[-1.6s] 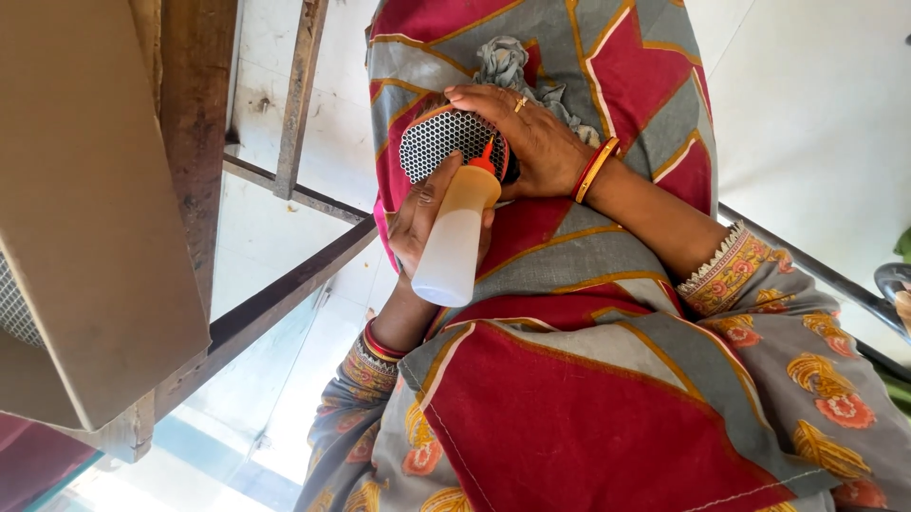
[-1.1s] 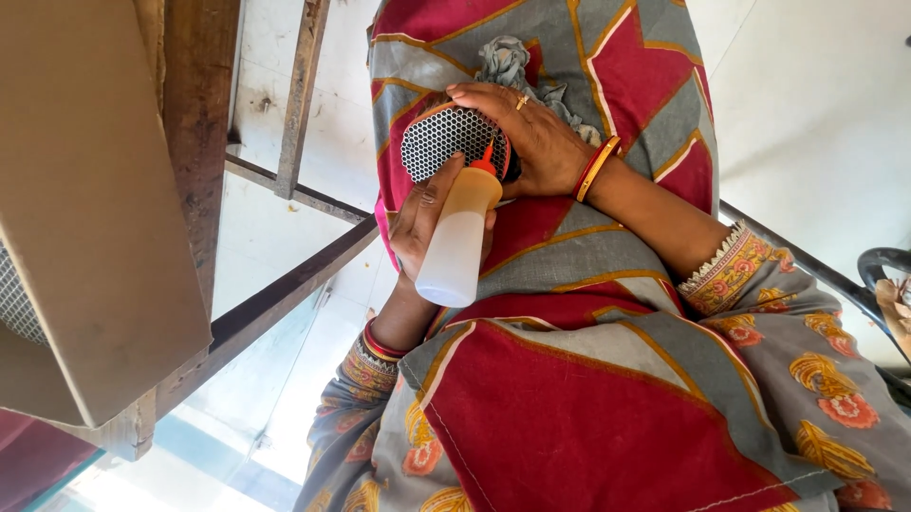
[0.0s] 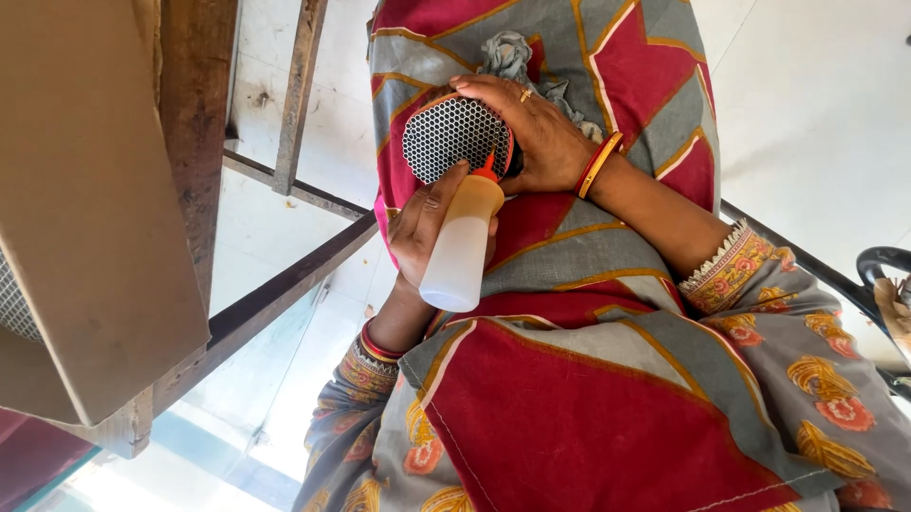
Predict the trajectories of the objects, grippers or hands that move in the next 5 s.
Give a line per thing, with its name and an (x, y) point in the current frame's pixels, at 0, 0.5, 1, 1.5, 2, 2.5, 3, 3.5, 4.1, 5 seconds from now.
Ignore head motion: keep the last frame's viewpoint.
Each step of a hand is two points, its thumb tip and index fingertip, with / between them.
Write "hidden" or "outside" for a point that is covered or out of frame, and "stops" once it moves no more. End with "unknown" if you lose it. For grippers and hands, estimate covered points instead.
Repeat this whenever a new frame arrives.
plastic squeeze bottle with red nozzle: (464, 239) (465, 240) (467, 242) (464, 245) (463, 247) (463, 252) (461, 257) (461, 264) (456, 235) (472, 229)
left hand: (498, 212)/(460, 168) (498, 214)/(461, 170) (500, 217)/(462, 174) (498, 220)/(459, 175) (494, 222)/(458, 178) (496, 227)/(458, 181) (492, 232)/(456, 190) (491, 237)/(457, 192) (493, 213)/(466, 170) (505, 203)/(469, 160)

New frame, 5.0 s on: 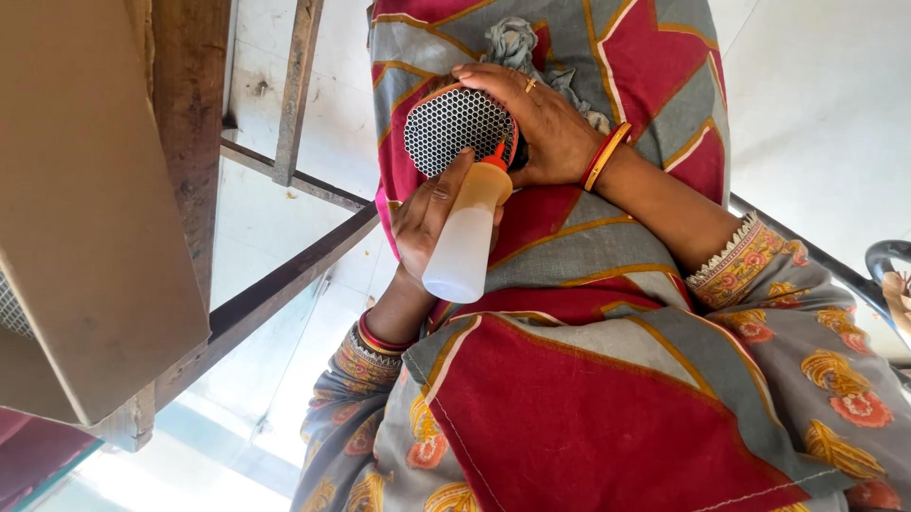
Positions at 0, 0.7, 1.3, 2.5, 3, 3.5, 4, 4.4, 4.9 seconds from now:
plastic squeeze bottle with red nozzle: (470, 228) (471, 237) (470, 237) (463, 253) (462, 259) (443, 240) (462, 221) (462, 227) (465, 228)
left hand: (502, 201)/(464, 159) (501, 211)/(463, 165) (499, 211)/(465, 173) (495, 224)/(460, 179) (493, 230)/(459, 183) (479, 215)/(451, 170) (499, 194)/(457, 149) stops

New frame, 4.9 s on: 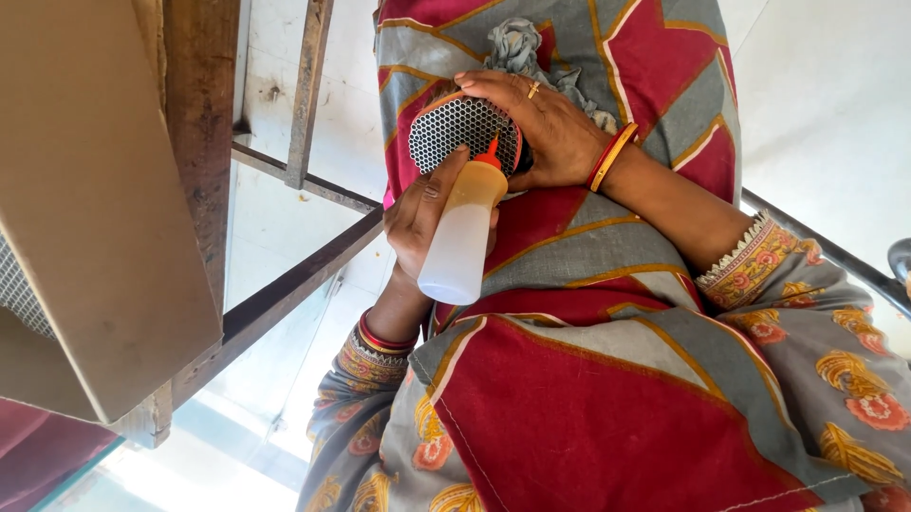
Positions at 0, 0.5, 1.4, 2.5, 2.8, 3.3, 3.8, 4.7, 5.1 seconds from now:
plastic squeeze bottle with red nozzle: (465, 228) (467, 228) (464, 237) (462, 241) (461, 247) (461, 248) (462, 249) (458, 258) (457, 260)
left hand: (498, 198)/(460, 154) (499, 201)/(459, 156) (498, 210)/(457, 166) (495, 217)/(458, 174) (493, 222)/(455, 178) (494, 222)/(455, 177) (492, 225)/(456, 179) (487, 231)/(454, 187) (488, 235)/(453, 185)
right hand: (493, 193)/(466, 85) (491, 191)/(467, 82) (493, 189)/(467, 80) (491, 190)/(467, 77) (488, 188)/(478, 62) (490, 185)/(480, 60) stops

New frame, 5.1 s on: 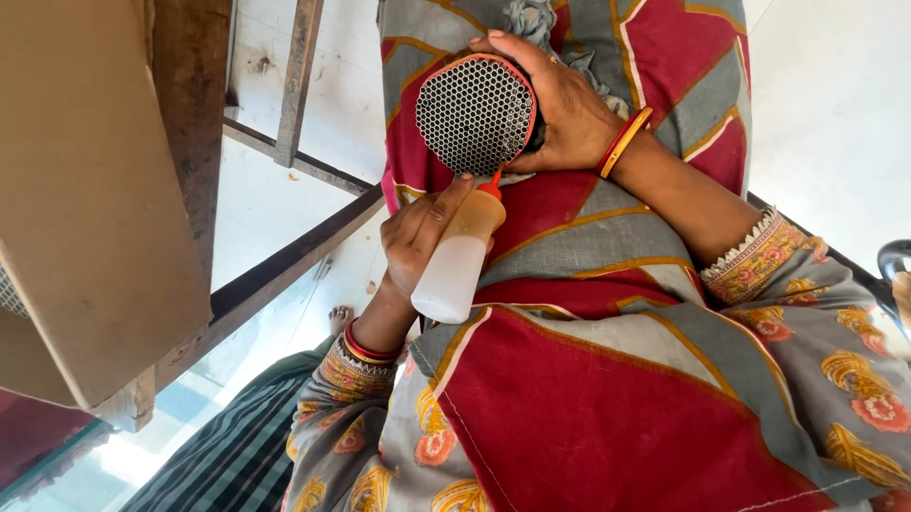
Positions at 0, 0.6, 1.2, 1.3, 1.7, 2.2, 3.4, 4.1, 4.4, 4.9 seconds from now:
plastic squeeze bottle with red nozzle: (461, 252) (412, 215) outside outside outside outside (349, 71) (476, 189) (480, 190) (482, 194)
banded bundle of small tubes: (475, 115) (481, 100) (478, 135) (478, 135) (478, 135) (478, 135) (483, 129) (484, 111) stops
crumpled grey rag: (538, 27) (538, 27) (538, 27) (538, 27) (556, 68) (538, 58) (519, 2) stops
left hand: (494, 227)/(461, 175) (466, 204)/(447, 157) outside outside outside outside/(477, 20) (345, 59)/(418, 40) (512, 165)/(474, 107) (517, 164)/(473, 108) (519, 170)/(473, 115)
right hand: (496, 171)/(492, 39) (499, 163)/(499, 19) (564, 78)/outside (583, 42)/outside (556, 31)/(549, 15) (545, 26)/(531, 16) (506, 194)/(492, 63) (502, 180)/(496, 57) stops

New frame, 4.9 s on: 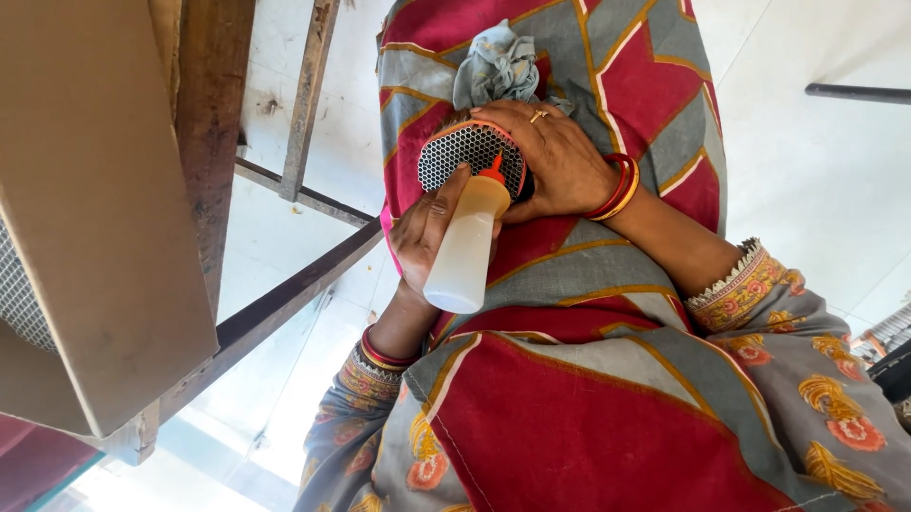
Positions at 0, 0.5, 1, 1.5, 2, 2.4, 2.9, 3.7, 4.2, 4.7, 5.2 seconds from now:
plastic squeeze bottle with red nozzle: (468, 239) (469, 243) (467, 251) (466, 256) (467, 260) (466, 262) (463, 267) (463, 266) (461, 268) stops
left hand: (502, 216)/(458, 169) (501, 219)/(460, 177) (499, 223)/(460, 181) (496, 228)/(456, 185) (496, 233)/(456, 190) (496, 236)/(457, 195) (493, 240)/(456, 200) (493, 243)/(452, 199) (491, 245)/(453, 202) (491, 249)/(455, 203) (486, 250)/(453, 205)

